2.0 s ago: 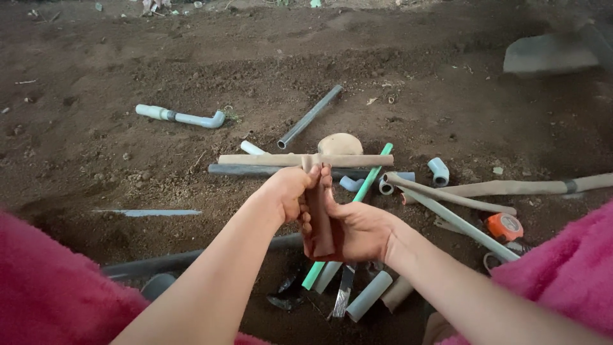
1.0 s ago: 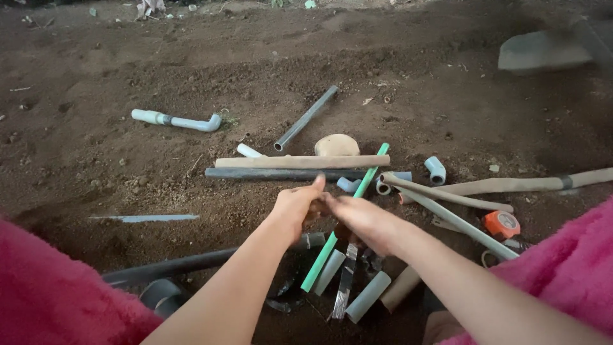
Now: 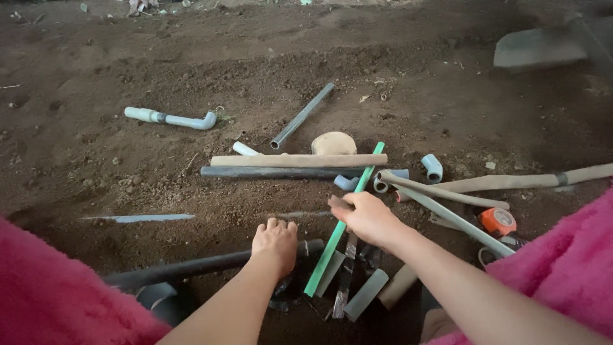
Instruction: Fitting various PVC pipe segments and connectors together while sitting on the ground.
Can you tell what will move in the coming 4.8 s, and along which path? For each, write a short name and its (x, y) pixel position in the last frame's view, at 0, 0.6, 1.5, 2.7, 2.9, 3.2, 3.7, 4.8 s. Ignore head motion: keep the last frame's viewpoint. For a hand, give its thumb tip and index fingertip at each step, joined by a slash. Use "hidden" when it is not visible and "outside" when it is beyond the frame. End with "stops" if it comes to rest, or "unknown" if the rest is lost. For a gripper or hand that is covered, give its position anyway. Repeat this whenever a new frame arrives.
short brown hose piece: (364, 224) (375, 221) (374, 220) (362, 240) (351, 241) (349, 239) (355, 246) (362, 247)
long black hose: (180, 269) (174, 254) (172, 258) (176, 257) (178, 274) stops
left hand: (287, 244)/(288, 233) (300, 224)/(309, 215) (324, 218)/(324, 216) (316, 224)/(315, 217) (311, 186)/(319, 196) (313, 168)/(338, 178) (323, 177)/(338, 175) (333, 192)/(333, 189)
right hand: (336, 210)/(340, 211) (339, 224)/(336, 216) (337, 227)/(331, 219) (333, 204)/(337, 215) (325, 200)/(329, 213) (329, 196)/(329, 205) (335, 224)/(338, 209) (332, 218)/(329, 228)

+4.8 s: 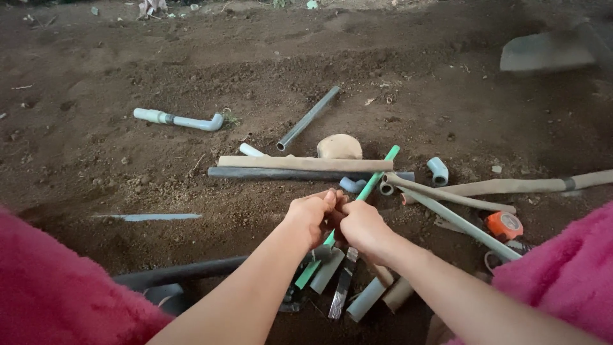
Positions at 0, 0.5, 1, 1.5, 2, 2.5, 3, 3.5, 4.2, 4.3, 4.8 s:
short brown hose piece: (364, 247) (373, 240) (377, 245) (367, 246) (351, 215) (361, 222) (337, 218) (326, 217) (339, 219) (338, 219) (348, 223)
long black hose: (184, 271) (188, 273) (186, 269) (185, 268) (181, 256) (183, 260) (176, 256) (180, 255) (195, 250) (192, 251) (200, 248)
left hand: (335, 192)/(335, 189) (319, 262)/(306, 250) (313, 264)/(310, 243) (324, 258)/(320, 251) (321, 234)/(314, 237) (322, 224)/(323, 235) (314, 197)/(293, 223) (297, 203)/(292, 224) (315, 202)/(306, 220) (313, 201)/(306, 221) (329, 199)/(317, 217)
right hand: (334, 218)/(331, 228) (366, 236)/(359, 247) (364, 247)/(352, 255) (343, 249)/(338, 252) (338, 230)/(338, 197) (359, 202)/(370, 208) (334, 199)/(349, 206) (323, 200)/(331, 202) (333, 193)/(340, 204) (336, 190)/(339, 202) (352, 196)/(349, 211)

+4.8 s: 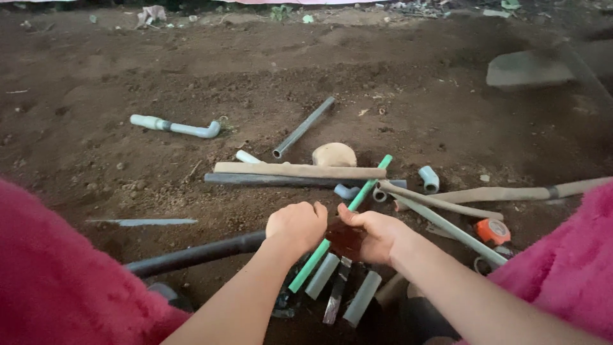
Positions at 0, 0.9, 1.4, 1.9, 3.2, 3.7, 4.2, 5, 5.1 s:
short brown hose piece: (337, 230) (338, 232) (335, 232) (338, 235) (339, 228) (333, 230) (327, 215) (319, 217) (318, 219)
long black hose: (192, 256) (199, 260) (197, 260) (202, 263) (206, 260) (204, 256) (202, 249) (189, 253) (187, 256)
thin tan tube: (440, 204) (440, 204) (440, 204) (440, 204) (440, 204) (440, 204) (440, 204) (424, 210) (423, 211)
left hand: (319, 206)/(308, 224) (319, 215)/(306, 231) (316, 216)/(304, 232) (327, 214)/(318, 249) (322, 210)/(315, 227) (318, 211)/(308, 227) (325, 206)/(318, 226) (327, 222)/(312, 230) (327, 223)/(313, 231)
right hand: (341, 203)/(339, 218) (335, 209)/(331, 219) (332, 210)/(332, 221) (333, 221)/(332, 233) (331, 219)/(339, 223) (328, 215)/(333, 222) (350, 205)/(351, 212) (396, 187)/(400, 190) (399, 194)/(409, 195)

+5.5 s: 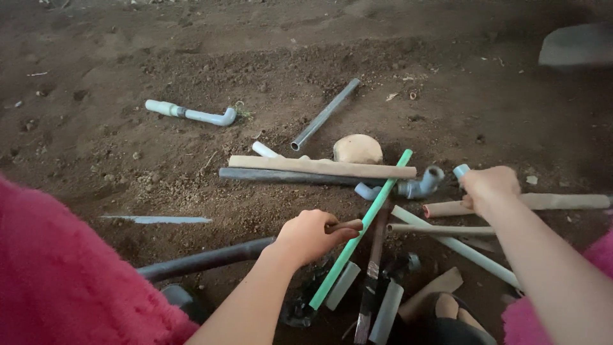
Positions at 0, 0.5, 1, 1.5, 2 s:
green pipe: (362, 229) (362, 229) (364, 229) (392, 245) (394, 256)
straight tan pipe: (323, 167) (323, 167) (323, 167) (329, 155) (315, 151)
small blue-gray PVC elbow: (366, 192) (366, 192) (366, 192) (371, 218) (355, 259)
left hand: (356, 235)/(333, 242) (352, 233)/(334, 243) (346, 235)/(329, 242) (339, 236)/(329, 238) (351, 246)/(330, 251)
right hand: (470, 184)/(472, 191) (409, 192)/(401, 186) (385, 183)/(383, 172) (383, 189)/(388, 183) (358, 221)/(369, 222)

